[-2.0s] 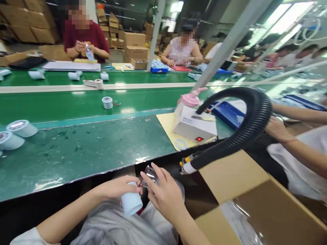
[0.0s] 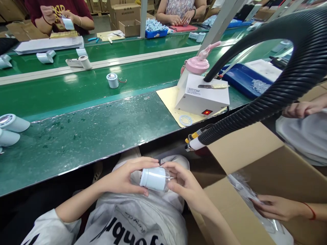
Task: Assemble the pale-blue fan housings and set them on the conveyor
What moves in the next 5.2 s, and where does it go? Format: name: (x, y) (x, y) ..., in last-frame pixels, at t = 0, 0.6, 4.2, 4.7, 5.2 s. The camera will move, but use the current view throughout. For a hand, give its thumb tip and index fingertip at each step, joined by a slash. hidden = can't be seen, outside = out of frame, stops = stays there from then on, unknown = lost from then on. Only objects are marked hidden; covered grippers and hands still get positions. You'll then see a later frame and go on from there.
pale-blue fan housing: (153, 178) (155, 181) (119, 73) stops
clear plastic cover: (161, 179) (163, 183) (120, 75) stops
clear plastic cover: hidden hidden (173, 175) (168, 169) (166, 172)
right hand: (164, 182)/(160, 169) (168, 168)/(161, 178) (179, 187)/(170, 168) (164, 171)/(163, 179) (164, 183)/(161, 172)

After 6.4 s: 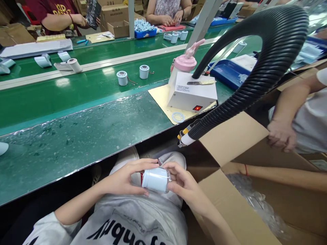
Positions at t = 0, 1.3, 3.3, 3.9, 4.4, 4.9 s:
pale-blue fan housing: (155, 179) (152, 176) (119, 82) stops
clear plastic cover: (163, 180) (159, 178) (120, 85) stops
pale-blue fan housing: hidden hidden (7, 142) (33, 126) (138, 159) (143, 178)
clear plastic cover: hidden hidden hidden hidden (182, 174) (159, 158)
left hand: (150, 199)/(160, 166) (150, 191)/(155, 162) (14, 135)/(1, 135) (35, 122)/(38, 123) (139, 144)/(141, 154) (152, 167)/(151, 171)
right hand: (165, 183)/(161, 170) (162, 190)/(159, 164) unknown

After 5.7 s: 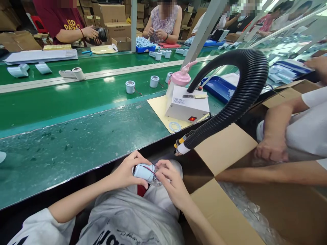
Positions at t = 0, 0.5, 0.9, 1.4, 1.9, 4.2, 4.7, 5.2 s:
pale-blue fan housing: (144, 173) (146, 173) (148, 181) (148, 185) (148, 185) (140, 170) (151, 183) (147, 177)
clear plastic cover: (157, 176) (156, 175) (157, 184) (158, 186) (158, 188) hidden hidden hidden
clear plastic cover: hidden hidden hidden hidden hidden hidden (181, 192) (160, 180)
left hand: (150, 190)/(151, 165) (148, 185)/(152, 164) (147, 199)/(155, 168) (146, 205)/(156, 172) (144, 205)/(155, 173) (144, 161)/(142, 167) (157, 170)/(157, 178) (154, 189)/(154, 170)
right hand: (157, 169)/(157, 182) (155, 188)/(151, 176) (154, 196)/(154, 179) (156, 196)/(155, 177) (161, 183)/(157, 178) (240, 180)/(243, 191) (184, 201)/(173, 186) (155, 184)/(157, 190)

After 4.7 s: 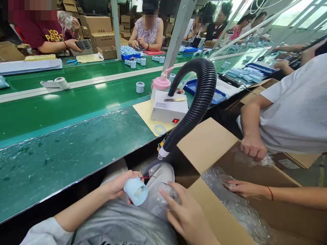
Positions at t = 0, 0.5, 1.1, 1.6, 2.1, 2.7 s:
pale-blue fan housing: (136, 191) (131, 184) (135, 185) (137, 191) (137, 194) (138, 197)
clear plastic cover: (166, 196) (145, 186) (146, 187) (147, 192) (148, 196) (148, 199)
left hand: (141, 177)/(143, 185) (138, 196)/(140, 176) (135, 197)/(140, 172) (134, 213)/(143, 176) (133, 216)/(143, 179) (132, 219)/(143, 185)
right hand: (170, 206)/(158, 191) (140, 192)/(142, 197) (142, 198)/(139, 185) (145, 201)/(143, 182) (148, 191)/(146, 186) (147, 176)/(139, 200)

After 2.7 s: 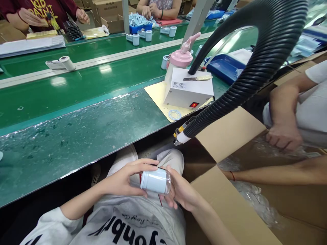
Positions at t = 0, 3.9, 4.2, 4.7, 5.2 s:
pale-blue fan housing: (154, 181) (113, 66) stops
clear plastic cover: (163, 182) (114, 70) stops
pale-blue fan housing: hidden (142, 171) (136, 174) (139, 184) (147, 173)
clear plastic cover: hidden (164, 195) (145, 213) (160, 183) (162, 177)
left hand: (149, 200)/(160, 170) (144, 162)/(147, 164) (141, 152)/(143, 167) (145, 149)/(148, 186) (155, 189)/(154, 165)
right hand: (162, 161)/(153, 183) (162, 200)/(158, 196) (151, 240)/(137, 209) (160, 187)/(150, 172) (157, 178)/(157, 185)

